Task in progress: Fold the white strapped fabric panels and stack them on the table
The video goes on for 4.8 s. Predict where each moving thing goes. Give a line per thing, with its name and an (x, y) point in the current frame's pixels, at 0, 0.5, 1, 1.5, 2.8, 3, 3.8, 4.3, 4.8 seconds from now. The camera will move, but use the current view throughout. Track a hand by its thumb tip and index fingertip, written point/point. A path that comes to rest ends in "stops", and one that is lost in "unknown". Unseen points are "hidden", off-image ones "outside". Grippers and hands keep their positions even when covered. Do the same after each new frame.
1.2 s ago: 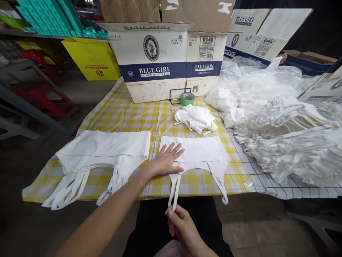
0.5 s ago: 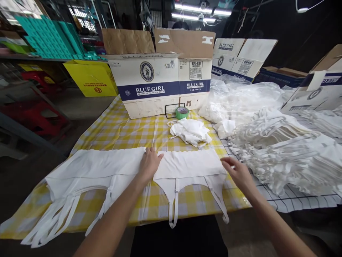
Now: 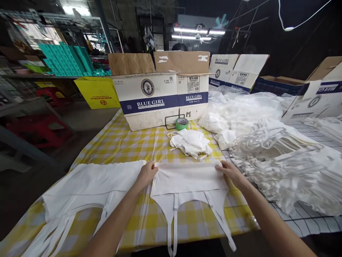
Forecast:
white strapped fabric panel: (189, 184) (194, 153) (191, 205) (191, 206) outside (80, 203) (104, 187) (103, 186) (97, 185)
left hand: (156, 168)/(154, 171) (143, 160)/(150, 147) (146, 235)/(162, 226) (145, 236)/(161, 226) unknown
right hand: (216, 166)/(222, 170) (241, 155)/(239, 151) (242, 218)/(235, 215) (243, 221)/(236, 217) (112, 234)/(113, 240) (134, 178)/(135, 183) (144, 164)/(144, 167) (124, 191)/(127, 174) (194, 140)/(194, 136)

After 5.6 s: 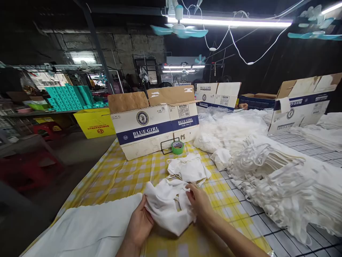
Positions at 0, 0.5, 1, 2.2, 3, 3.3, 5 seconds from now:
white strapped fabric panel: (170, 206) (170, 213) (176, 215) (198, 200) outside outside hidden
left hand: (149, 196)/(152, 187) (153, 208)/(151, 196) (172, 200)/(174, 200) (120, 162)/(126, 164) (157, 221)/(151, 223) (195, 246)/(200, 213) unknown
right hand: (189, 193)/(185, 189) (180, 187)/(178, 190) (183, 188)/(181, 191) (265, 201)/(259, 200) (208, 228)/(216, 218) (191, 226)/(202, 224) unknown

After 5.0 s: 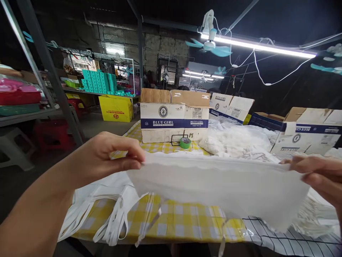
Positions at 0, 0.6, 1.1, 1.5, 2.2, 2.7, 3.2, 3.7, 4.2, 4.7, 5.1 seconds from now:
white strapped fabric panel: (214, 187) (188, 198) (188, 193) (187, 196) (186, 196) (190, 192) (190, 193) (189, 190) (188, 191) (191, 192) (189, 189)
left hand: (137, 167)/(140, 165) (164, 180)/(165, 180) (165, 170)/(169, 167) (160, 215)/(168, 200) (164, 179)/(162, 182) (167, 176)/(165, 165) (167, 197)/(168, 182) (199, 201)/(202, 186) (215, 211)/(216, 195) unknown

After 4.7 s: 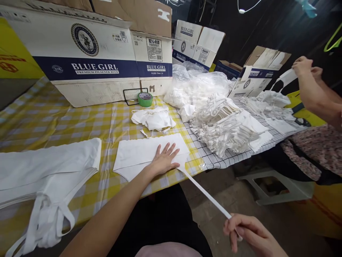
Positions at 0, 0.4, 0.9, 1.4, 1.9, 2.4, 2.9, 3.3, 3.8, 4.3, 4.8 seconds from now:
right hand: (237, 224)/(230, 230) (244, 204)/(239, 194) (258, 175)/(253, 185) (199, 164)/(200, 175) (186, 168)/(182, 168) (176, 151)/(176, 153) (173, 150)/(172, 151) (171, 149)/(170, 151) (174, 150)/(172, 154) (188, 171)/(186, 166) (175, 201)/(173, 197)

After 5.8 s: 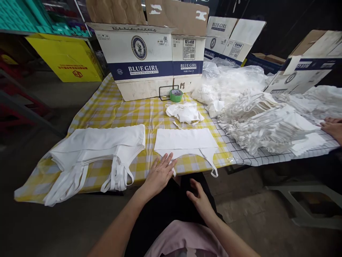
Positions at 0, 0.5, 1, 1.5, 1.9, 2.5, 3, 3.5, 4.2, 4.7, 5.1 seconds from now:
left hand: (172, 170)/(178, 160) (173, 182)/(179, 161) (169, 177)/(179, 161) (168, 180)/(178, 160) (168, 181)/(178, 160) (192, 159)/(193, 153) (179, 142)/(179, 149) (177, 144)/(176, 150) (176, 149)/(177, 158) (173, 151)/(176, 145) (173, 147)/(174, 149)
right hand: (187, 192)/(189, 182) (182, 202)/(177, 209) (212, 223)/(199, 204) (204, 176)/(198, 165) (207, 148)/(204, 153) (191, 152)/(191, 165) (186, 158)/(184, 168) (180, 168)/(185, 151) (182, 157)/(176, 155) (182, 144)/(183, 148) (180, 145)/(178, 146)

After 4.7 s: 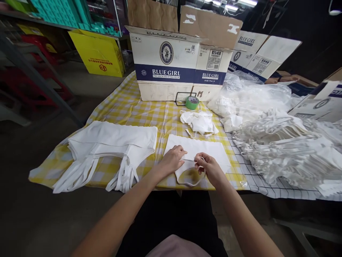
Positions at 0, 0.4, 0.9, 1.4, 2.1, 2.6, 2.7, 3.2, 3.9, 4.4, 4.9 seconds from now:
left hand: (184, 160)/(188, 155) (184, 156)/(184, 159) (186, 153)/(187, 155) (185, 154)/(185, 157) (181, 157)/(184, 150) (173, 140)/(174, 135) (173, 136)/(170, 133) (173, 135)/(170, 132) (170, 134)/(167, 134) (172, 135)/(171, 133) (175, 134)/(173, 135)
right hand: (197, 157)/(196, 160) (192, 156)/(190, 156) (192, 154)/(188, 154) (189, 154)/(185, 153) (185, 206)/(180, 194) (205, 200)/(198, 197) (219, 173)/(214, 173) (213, 151)/(213, 143) (224, 144)/(225, 143) (221, 143)/(222, 144) (223, 140)/(225, 146)

